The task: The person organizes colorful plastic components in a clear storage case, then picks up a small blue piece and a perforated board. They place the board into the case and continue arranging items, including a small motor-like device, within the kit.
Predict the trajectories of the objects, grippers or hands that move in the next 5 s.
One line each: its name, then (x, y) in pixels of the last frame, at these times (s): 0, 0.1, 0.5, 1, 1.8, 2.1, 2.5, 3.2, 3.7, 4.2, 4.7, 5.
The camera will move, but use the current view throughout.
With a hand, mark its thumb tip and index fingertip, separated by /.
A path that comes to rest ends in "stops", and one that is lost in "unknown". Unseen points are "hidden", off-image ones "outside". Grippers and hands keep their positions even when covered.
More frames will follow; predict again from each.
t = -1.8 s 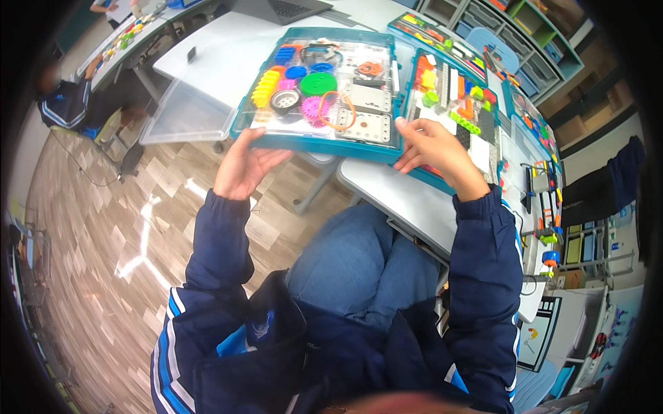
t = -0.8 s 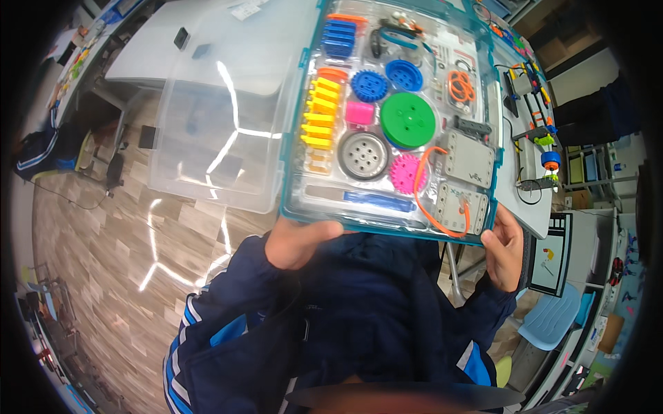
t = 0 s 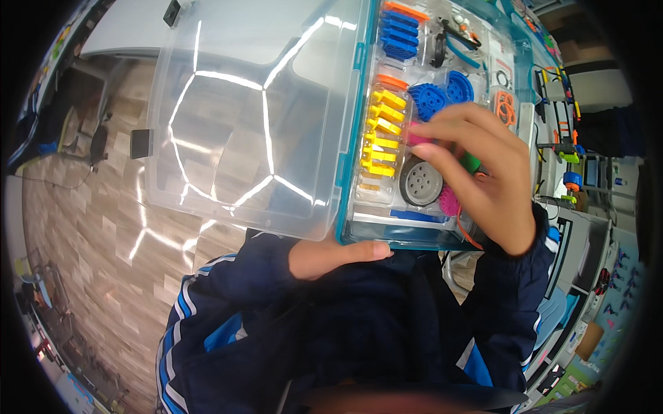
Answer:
teal parts case with clear lid: (427, 124) (426, 128) (419, 133) (421, 134) (424, 136) (427, 137) (426, 138) (426, 136) (429, 138) (431, 141) (436, 139) (436, 136)
yellow plastic connector: (384, 126) (381, 126) (373, 125) (377, 132) (385, 134) (384, 137) (381, 139) (384, 142) (386, 140) (380, 129) stops
yellow plastic connector: (387, 112) (386, 114) (379, 114) (380, 123) (384, 124) (389, 127) (389, 129) (388, 124) (437, 104) (383, 107) (384, 115) (383, 115)
yellow plastic connector: (391, 98) (389, 101) (385, 103) (385, 109) (390, 112) (395, 115) (394, 115) (393, 112) (394, 111) (390, 107) (385, 101) (388, 100)
left hand: (387, 251)/(396, 206) (382, 251)/(390, 208) (354, 231)/(371, 206) (361, 236)/(365, 196) (369, 241)/(375, 199) (368, 241)/(373, 203) (366, 239)/(371, 203) (359, 226)/(378, 216) (356, 226)/(376, 213) (337, 186)/(378, 189) (339, 187)/(380, 185) (342, 186)/(382, 185)
right hand: (428, 150)/(423, 127) (407, 142)/(404, 124) (399, 135)/(400, 120) (406, 143)/(405, 127) (417, 141)/(409, 122) (408, 149)/(403, 132) (406, 148)/(406, 135) (417, 136)/(415, 121) (442, 131)/(454, 123) (401, 108)/(398, 91) (398, 116)/(401, 106) (399, 117)/(401, 108)

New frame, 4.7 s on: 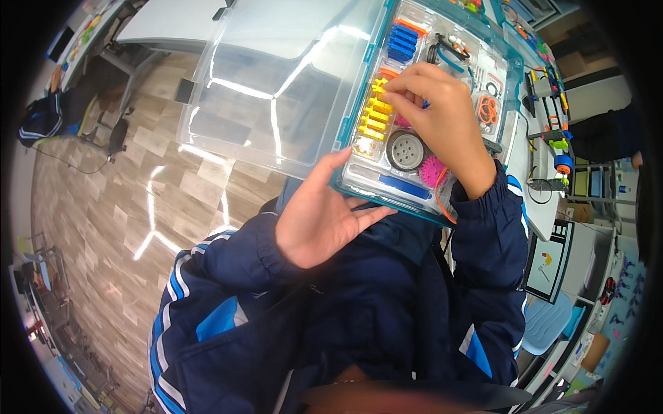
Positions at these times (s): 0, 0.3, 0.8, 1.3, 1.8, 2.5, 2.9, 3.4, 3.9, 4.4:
teal parts case with clear lid: (423, 112) (424, 111) (424, 110) (424, 110) (424, 110) (427, 113) (402, 87) (315, 1) outside outside
yellow plastic connector: (380, 106) (380, 106) (382, 106) (382, 106) (382, 107) (381, 99) (352, 71) hidden hidden hidden
yellow plastic connector: (381, 95) (381, 96) (384, 97) (384, 97) (384, 97) (384, 90) (355, 62) hidden hidden hidden
yellow plastic connector: (381, 84) (384, 83) (387, 85) (407, 72) (385, 85) (387, 81) (359, 54) hidden hidden hidden
right hand: (392, 95)/(394, 88) (393, 97)/(395, 91) (401, 86)/(402, 79) (413, 77)/(416, 63) (397, 92)/(396, 82) (503, 218)/(507, 199) (509, 218)/(510, 206) (496, 214)/(495, 205) (490, 201)/(489, 193) (511, 215)/(510, 210)

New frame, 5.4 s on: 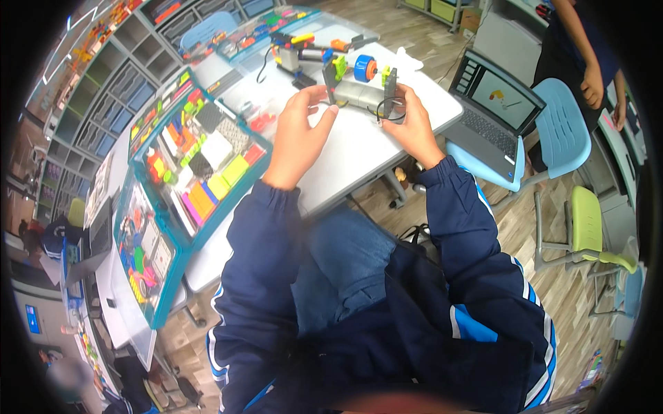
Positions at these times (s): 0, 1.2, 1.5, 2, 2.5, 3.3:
perforated board assembly with blue wheel and motor: (360, 85) (360, 83) (360, 83) (364, 81) (364, 90) (352, 96)
small blue perforated piece: hidden (336, 84) (337, 83) (357, 82) (376, 96) (383, 100)
left hand: (336, 112)/(322, 87) (355, 121)/(332, 96) (359, 120)/(331, 94) (367, 112)/(342, 98) (378, 113)/(368, 101) (383, 119)/(368, 115)
right hand: (383, 120)/(395, 84) (380, 93)/(371, 75) (381, 92)/(372, 75) (387, 85)/(378, 63) (378, 100)/(379, 88) (383, 96)/(380, 93)

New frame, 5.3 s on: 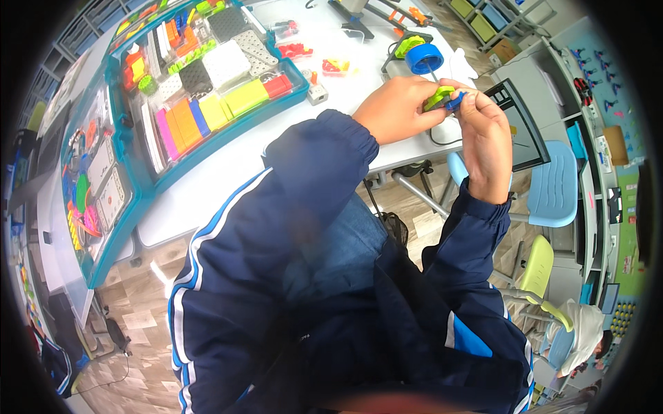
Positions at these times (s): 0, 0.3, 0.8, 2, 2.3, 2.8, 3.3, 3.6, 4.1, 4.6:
small blue perforated piece: (456, 101) (457, 103) (461, 107) (473, 136) (463, 125) (465, 125) (464, 123) (466, 146) (435, 210) (393, 211)
tiny red pin: hidden hidden hidden (444, 95) (448, 96) (454, 99) (453, 100) (449, 116) (404, 154) (339, 209)
left hand: (443, 116)/(439, 98) (447, 118)/(438, 101) (447, 120)/(434, 106) (437, 107)/(422, 95) (438, 109)/(425, 96) (441, 111)/(426, 99) (441, 110)/(424, 101) (437, 113)/(424, 95) (383, 201)/(405, 198) (329, 202)/(345, 211)
right hand: (462, 90)/(444, 82) (464, 93)/(447, 93) (467, 97)/(453, 101) (477, 113)/(465, 110) (449, 100)/(451, 107) (452, 100)/(454, 104) (453, 100)/(456, 105) (450, 122)/(450, 126) (408, 210)/(406, 211) (396, 210)/(390, 186)

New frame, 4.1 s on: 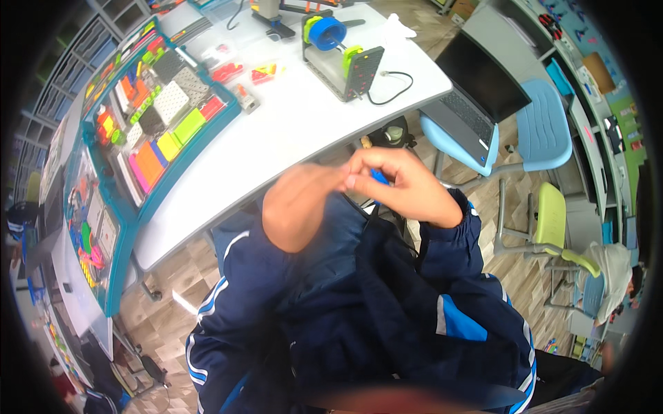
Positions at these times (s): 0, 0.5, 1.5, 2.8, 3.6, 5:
small blue perforated piece: (380, 177) (323, 188) (299, 209) (339, 213) (345, 217) (311, 225)
tiny red pin: (334, 131) (281, 199) hidden hidden hidden hidden
left hand: (325, 181)/(341, 173) (271, 195)/(286, 199) (288, 209)/(298, 203) (319, 216)/(327, 209) (332, 211)/(336, 212) (294, 221)/(298, 219)
right hand: (349, 183)/(351, 185) (324, 186)/(314, 165) (294, 197)/(290, 194) (444, 139)/(437, 149) (430, 128)/(444, 120) (413, 166)/(419, 161)

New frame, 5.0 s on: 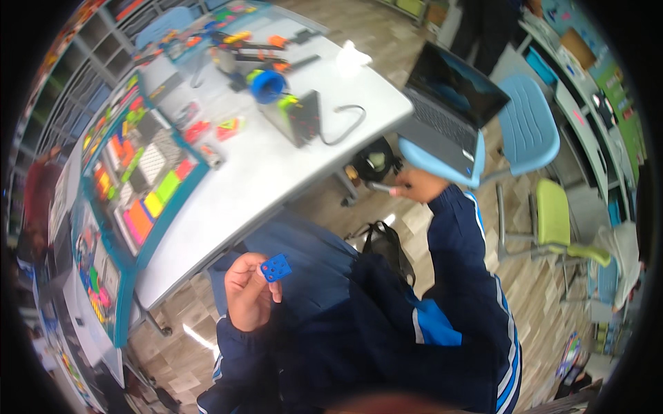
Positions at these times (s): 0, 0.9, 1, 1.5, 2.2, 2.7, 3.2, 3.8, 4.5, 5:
small blue perforated piece: (276, 268) (146, 150) (143, 149) (143, 144) (149, 141) (150, 142) (154, 143) (149, 142) (160, 153) (159, 156)
left hand: (259, 266)/(265, 264) (139, 154)/(137, 151) (139, 155)/(137, 152) (142, 157)/(140, 152) (145, 151)/(143, 146) (146, 150)/(144, 142) (147, 149)/(152, 141) (146, 149)/(148, 142) (151, 153)/(154, 148) (150, 154)/(152, 149)
right hand: (389, 193)/(397, 186) (148, 152)/(137, 142) (147, 150)/(136, 140) (150, 154)/(139, 138) (154, 154)/(142, 134) (153, 151)/(142, 139) (160, 147)/(144, 141) (154, 145)/(139, 139) (152, 147)/(160, 150) (150, 148)/(156, 151)

